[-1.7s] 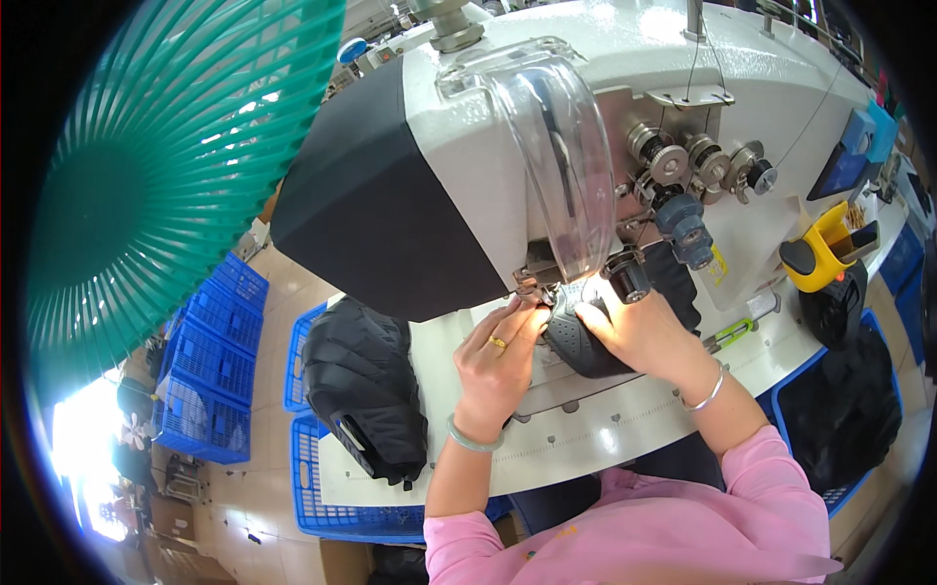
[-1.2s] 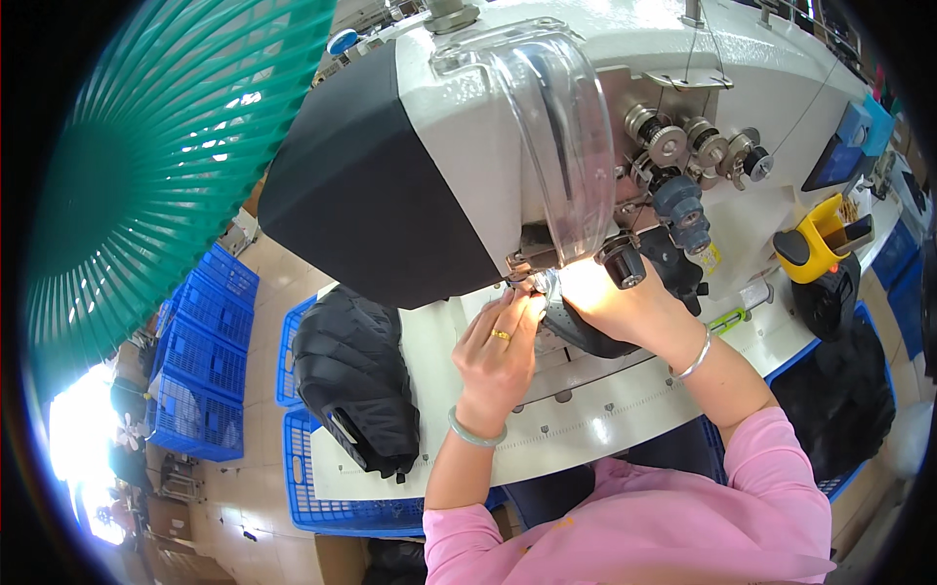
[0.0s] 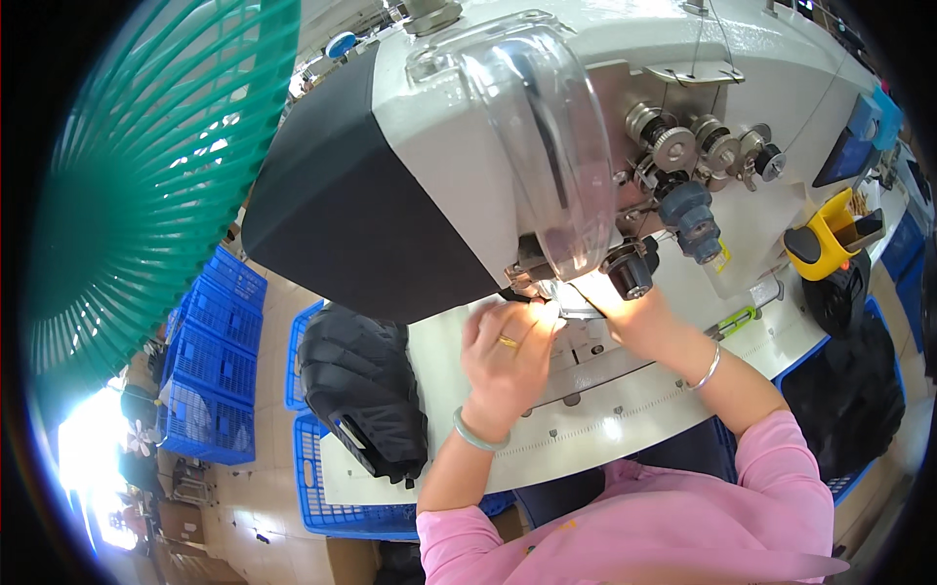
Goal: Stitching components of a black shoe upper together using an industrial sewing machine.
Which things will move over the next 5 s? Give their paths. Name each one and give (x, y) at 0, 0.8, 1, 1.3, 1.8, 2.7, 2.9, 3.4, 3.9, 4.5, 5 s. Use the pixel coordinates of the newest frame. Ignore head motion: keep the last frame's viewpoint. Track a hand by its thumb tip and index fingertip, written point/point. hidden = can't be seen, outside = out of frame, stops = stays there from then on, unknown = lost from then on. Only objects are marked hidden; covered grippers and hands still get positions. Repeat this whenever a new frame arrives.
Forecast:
black shoe upper: (583, 303) (575, 303) (573, 296) (591, 291) (596, 331) (601, 419) (602, 417) (592, 415) (378, 443) (362, 408) (362, 408)
left hand: (546, 322)/(544, 311) (558, 352)/(554, 313) (559, 351)/(551, 310) (538, 330)/(528, 300) (443, 242)/(430, 222) (547, 366)/(563, 390) (567, 375)/(577, 389) (535, 367)/(555, 372) (317, 417)/(299, 418) (304, 405)/(292, 392) (517, 340)/(510, 314)
right hand: (600, 309)/(579, 283) (591, 306)/(569, 289) (590, 303)/(572, 286) (595, 305)/(587, 291) (608, 266)/(596, 244) (602, 358)/(582, 379) (605, 342)/(588, 377) (590, 333)/(574, 357) (574, 422)/(548, 408) (839, 290)/(851, 268) (867, 306)/(867, 288)

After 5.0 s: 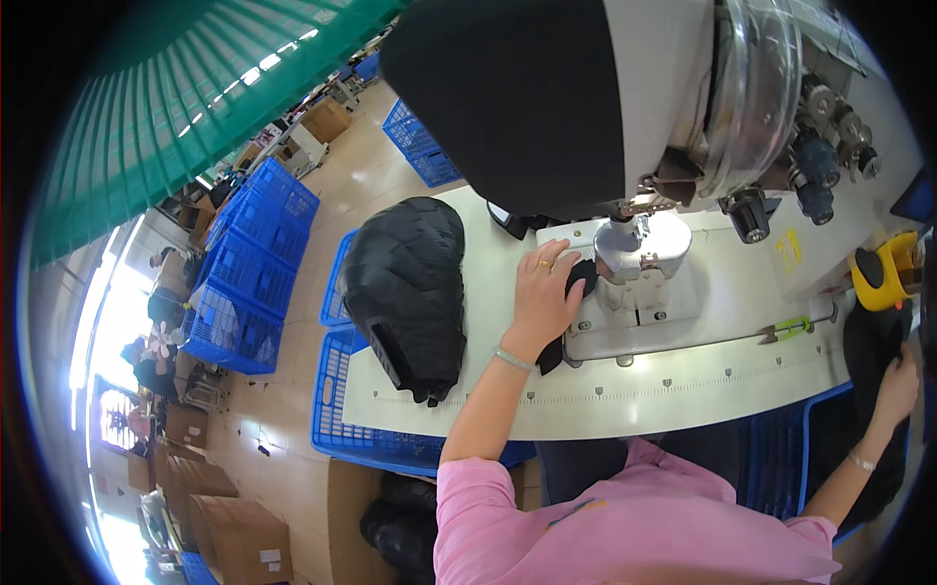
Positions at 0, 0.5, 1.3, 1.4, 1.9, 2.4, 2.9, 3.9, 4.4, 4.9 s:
black shoe upper: (873, 348) (669, 392) (679, 372) (677, 360) (673, 287) (683, 290) (683, 288) (678, 293) (683, 287) (682, 271)
curved black strip: (577, 285) (580, 287) (544, 276) (523, 267) (583, 362) (600, 341) (600, 335) (590, 343) (595, 354) (603, 347)
left hand: (581, 288)/(580, 260) (589, 297)/(581, 261) (556, 277)/(545, 246) (538, 269)/(527, 240) (617, 308)/(606, 274) (629, 299)/(632, 271) (631, 286)/(637, 262) (608, 274)/(618, 256) (612, 295)/(630, 270) (615, 284)/(629, 258)
right hand: (902, 362)/(907, 344) (729, 378)/(700, 362) (663, 351)/(650, 338) (674, 341)/(658, 330) (678, 298)/(663, 274) (687, 306)/(663, 277) (692, 300)/(664, 271) (693, 296)/(663, 272) (688, 290)/(662, 267) (689, 290)/(678, 258)

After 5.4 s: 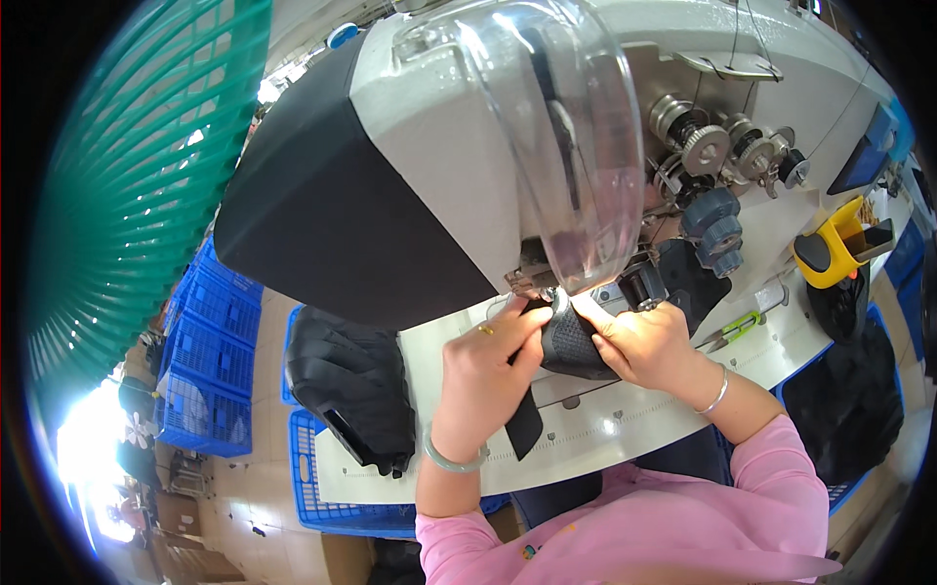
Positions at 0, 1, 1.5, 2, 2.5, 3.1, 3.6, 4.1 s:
black shoe upper: (600, 336) (606, 334) (613, 322) (609, 304) (608, 347) (611, 323) (613, 315) (614, 311)
curved black strip: (523, 402) (541, 395) (555, 381) (582, 367) (565, 337) (593, 362) (595, 350) (597, 339)
left hand: (529, 334)/(540, 312) (545, 333)/(543, 311) (503, 368)/(545, 324) (525, 365)/(551, 320) (529, 341)/(532, 315) (536, 357)/(554, 322) (535, 344)/(554, 313) (543, 345)/(554, 317)
right hand: (596, 341)/(582, 306) (597, 323)/(596, 307) (605, 323)/(606, 284) (610, 310)/(610, 280) (606, 343)/(585, 333) (607, 351)/(591, 337) (598, 340)/(586, 324) (603, 328)/(577, 319)

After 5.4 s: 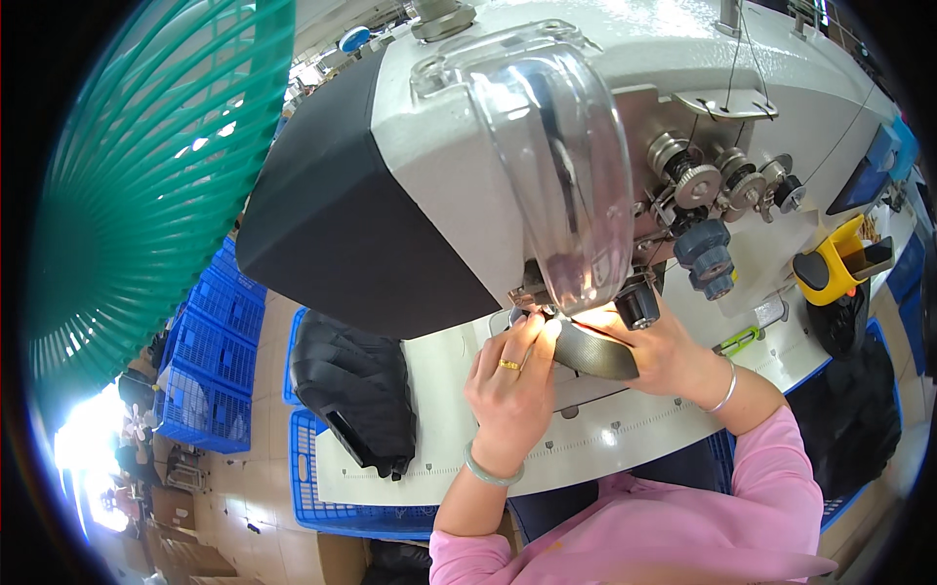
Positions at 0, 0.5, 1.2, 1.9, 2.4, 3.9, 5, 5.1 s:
black shoe upper: (656, 287) (653, 286) (592, 359) (653, 300) stops
curved black strip: (589, 351) (586, 349) (569, 351) (580, 355) (580, 357) (582, 360) (573, 350) (574, 353)
left hand: (538, 353)/(549, 327) (535, 358)/(552, 325) (547, 341)/(542, 320) (541, 357)/(554, 331) (545, 337)/(541, 326) (536, 367)/(551, 341) (544, 338)/(548, 318) (548, 332)/(546, 315)
right hand: (602, 353)/(582, 338) (600, 358)/(582, 341) (595, 366)/(570, 341) (590, 376)/(574, 354) (589, 366)/(569, 344) (600, 372)/(573, 357) (582, 368)/(571, 343) (570, 372)/(566, 344)

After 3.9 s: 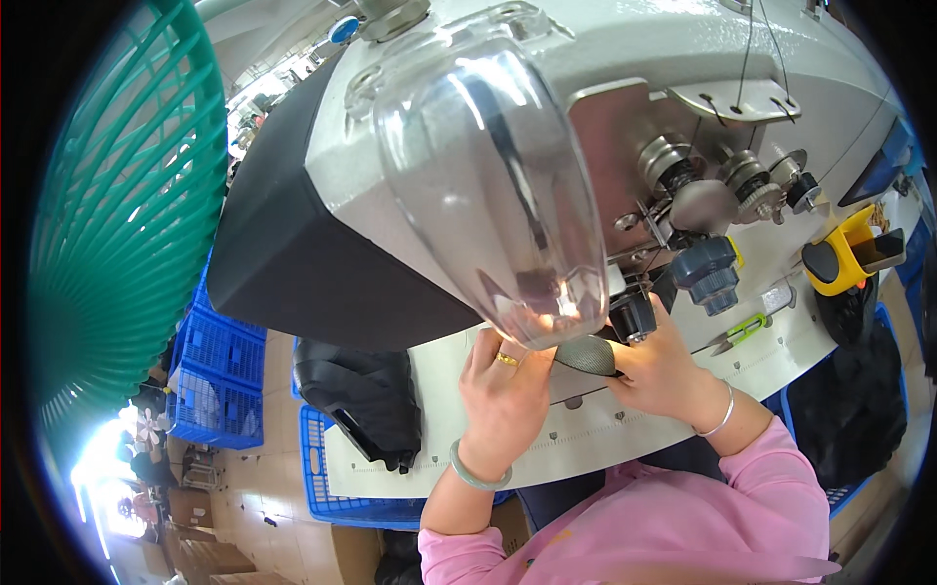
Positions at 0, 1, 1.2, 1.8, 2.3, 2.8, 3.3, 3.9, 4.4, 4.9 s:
black shoe upper: (663, 290) (665, 297) (660, 292) (668, 296) (672, 292) (657, 296) (640, 286) stops
curved black strip: (583, 354) (573, 346) (574, 348) (581, 347) (578, 340) (568, 347) (535, 328) (536, 308) stops
left hand: (537, 362)/(551, 336) (543, 333)/(546, 314) (547, 326)/(544, 310) (536, 353)/(550, 330) (529, 345)/(548, 317) (528, 355)/(549, 324) (522, 336)/(528, 312) (523, 316)/(515, 312) (531, 315)/(524, 308) (542, 316)/(527, 311)
right hand: (602, 365)/(573, 351) (584, 361)/(571, 337) (571, 366)/(566, 338) (592, 372)/(574, 348) (586, 369)/(575, 343) (584, 362)/(566, 336) (559, 347)/(546, 325) (525, 347)/(529, 323) (540, 334)/(531, 314) (535, 331)/(534, 314)

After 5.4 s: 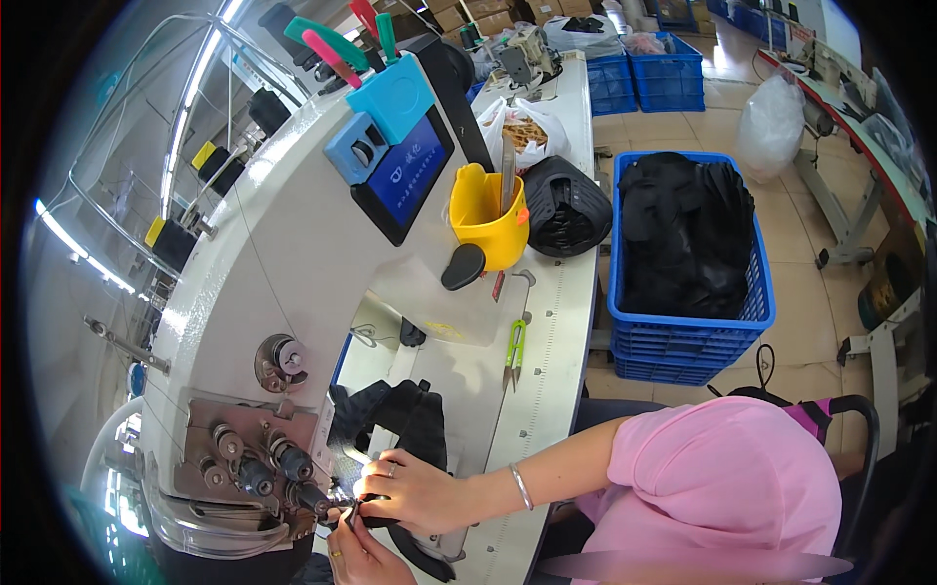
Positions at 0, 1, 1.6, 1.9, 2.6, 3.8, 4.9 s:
black shoe upper: (403, 427) (423, 427) (414, 423) stops
curved black strip: (354, 513) (398, 510) (403, 509) (400, 506) (390, 508) (383, 507) (391, 505)
left hand: (351, 517)/(348, 515) (387, 530)/(372, 516) (393, 529)/(377, 515) (394, 530)/(379, 513) (384, 524)/(372, 514) (389, 527)/(370, 513) (395, 528)/(375, 507)
right hand: (393, 514)/(368, 511) (436, 498)/(405, 507) (438, 485)/(405, 500) (437, 481)/(403, 497) (431, 491)/(398, 501) (432, 492)/(393, 496) (432, 505)/(391, 498)

